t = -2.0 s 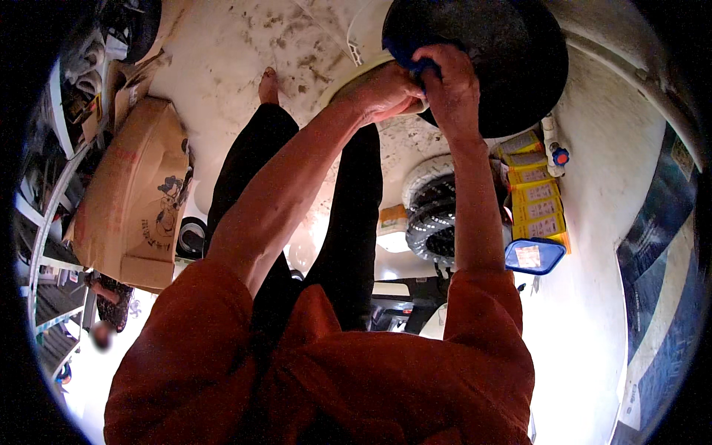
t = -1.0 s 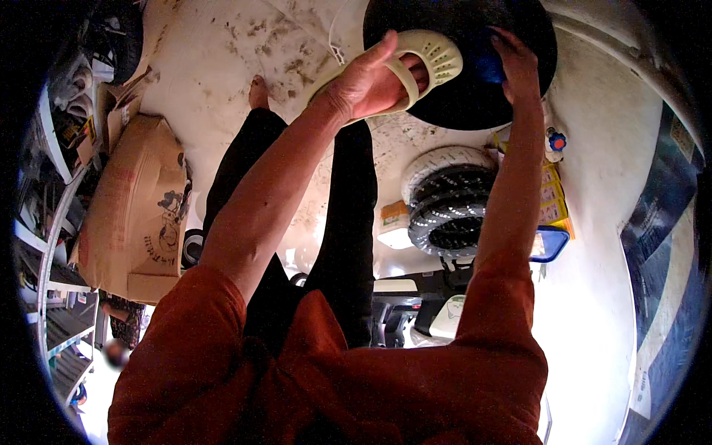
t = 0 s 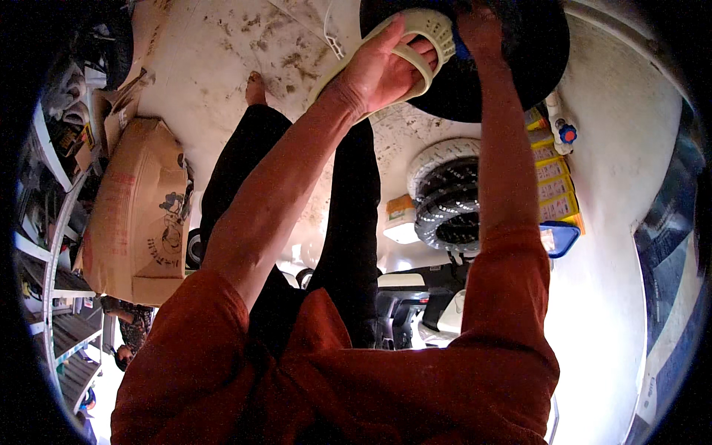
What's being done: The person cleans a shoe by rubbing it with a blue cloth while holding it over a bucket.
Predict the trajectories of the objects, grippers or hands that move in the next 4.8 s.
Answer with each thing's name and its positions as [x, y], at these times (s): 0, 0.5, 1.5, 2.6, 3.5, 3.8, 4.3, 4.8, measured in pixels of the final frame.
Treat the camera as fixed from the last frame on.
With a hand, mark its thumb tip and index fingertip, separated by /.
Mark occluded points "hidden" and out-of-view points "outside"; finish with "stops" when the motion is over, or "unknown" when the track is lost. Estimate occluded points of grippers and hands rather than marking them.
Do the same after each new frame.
pale yellow clog shoe: [389, 53] [399, 54] [407, 55] [397, 56] [399, 57] [393, 54] [396, 51] [320, 73]
blue cloth: [461, 47] hidden hidden [484, 38] [477, 61] [474, 71] [475, 58] hidden
left hand: [397, 15]/[438, 28] [403, 14]/[442, 23] [400, 15]/[446, 28] [430, 70]/[448, 43] [417, 43]/[443, 36] [416, 39]/[436, 39] [424, 41]/[445, 38] [221, 94]/[295, 60]
right hand: [464, 15]/[467, 7] [491, 48]/[493, 43] [471, 38]/[476, 32] [472, 3]/outside [473, 38]/[480, 34] [480, 55]/[486, 42] [474, 27]/[478, 17] [474, 81]/[479, 68]

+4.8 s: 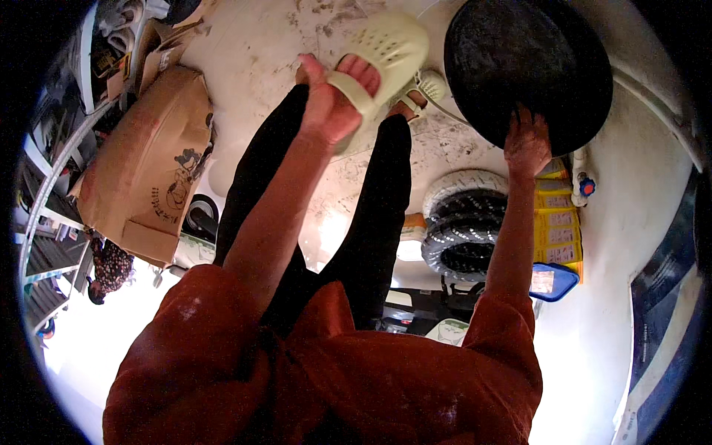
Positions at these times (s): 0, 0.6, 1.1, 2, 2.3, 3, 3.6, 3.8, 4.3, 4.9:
pale yellow clog shoe: [373, 72] [363, 83] [327, 81] [355, 43] [347, 22] stops
left hand: [298, 55]/[369, 50] [330, 77]/[346, 73] [293, 61]/[328, 46] [306, 63]/[304, 53] [313, 82]/[327, 82] [315, 68]/[333, 63] [321, 29]/[341, 33] [333, 7]/[353, 15] [374, 22]/[382, 27] [361, 92]/[370, 93]
right hand: [517, 115]/[524, 104] [515, 113]/[520, 103] [519, 120]/[525, 110] [511, 114]/[516, 102] [515, 116]/[519, 105] [513, 114]/[519, 104] [514, 122]/[521, 112] [514, 126]/[521, 118] [521, 121]/[537, 99] [513, 118]/[520, 106]

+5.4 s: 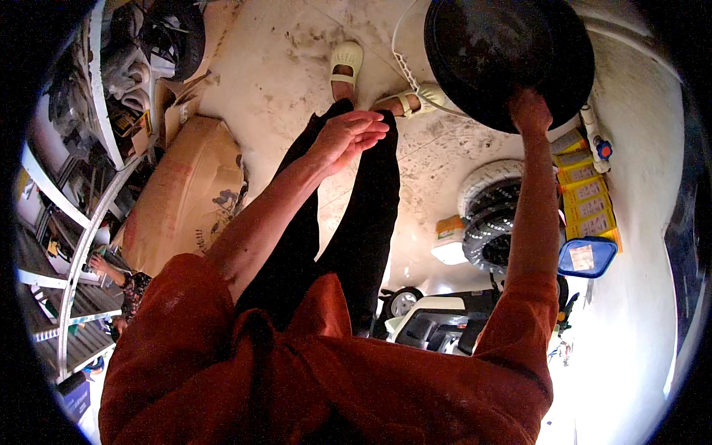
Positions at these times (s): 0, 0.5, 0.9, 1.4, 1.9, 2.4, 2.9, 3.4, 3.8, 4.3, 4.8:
pale yellow clog shoe: [345, 67] [345, 67] [345, 67] [345, 67] [345, 67] [345, 67] [336, 61] [431, 2] [533, 52] [521, 63] [589, 131]
blue cloth: hidden hidden hidden hidden hidden hidden hidden hidden hidden [601, 128] [621, 118]
left hand: [372, 118]/[381, 118] [344, 119]/[355, 121] [333, 108]/[345, 110] [310, 104]/[322, 102] [313, 91]/[325, 88] [354, 104]/[347, 100] [328, 84]/[323, 70] [396, 19]/[396, 20] [504, 42]/[505, 51] [510, 71]/[501, 70] [547, 109]/[551, 99]
right hand: [513, 98]/[522, 95] [508, 79]/[506, 70] [503, 71]/[507, 64] [507, 94]/[504, 78] [502, 92]/[500, 74] [513, 96]/[511, 80] [512, 94]/[508, 78] [527, 84]/[527, 76] [518, 80]/[528, 64] [618, 184]/[621, 136] [626, 190]/[623, 143]

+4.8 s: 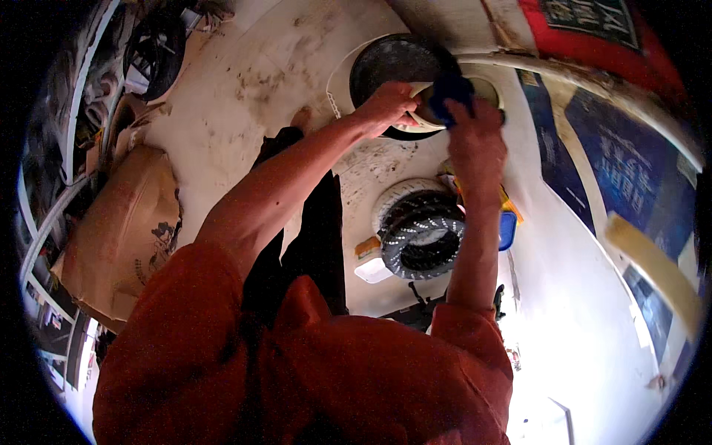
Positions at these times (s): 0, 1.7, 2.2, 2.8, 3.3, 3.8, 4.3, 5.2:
pale yellow clog shoe: [436, 105] [453, 144] [443, 100] [527, 83] [515, 66] [459, 127] [478, 162] [480, 86]
blue cloth: [451, 93] [474, 117] [429, 126] [469, 155] [475, 160] [475, 159] [468, 107] [438, 95]
left hand: [420, 108]/[423, 103] [421, 92]/[458, 118] [413, 43]/[445, 76] [479, 71]/[460, 16] [464, 39]/[457, 18] [395, 26]/[453, 74] [431, 69]/[453, 106] [411, 9]/[457, 63]
right hand: [464, 125]/[454, 104] [446, 142]/[458, 113] [445, 142]/[448, 119] [485, 169]/[484, 149] [489, 177]/[492, 156] [484, 179]/[501, 145] [427, 127]/[434, 117] [412, 132]/[411, 95]

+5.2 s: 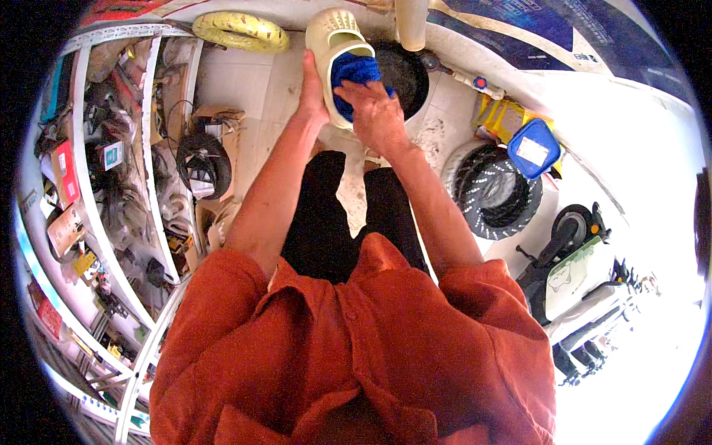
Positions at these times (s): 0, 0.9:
blue cloth: [356, 80] [393, 98]
left hand: [307, 55]/[358, 55] [322, 55]/[326, 50]
right hand: [361, 108]/[344, 92] [414, 104]/[400, 89]

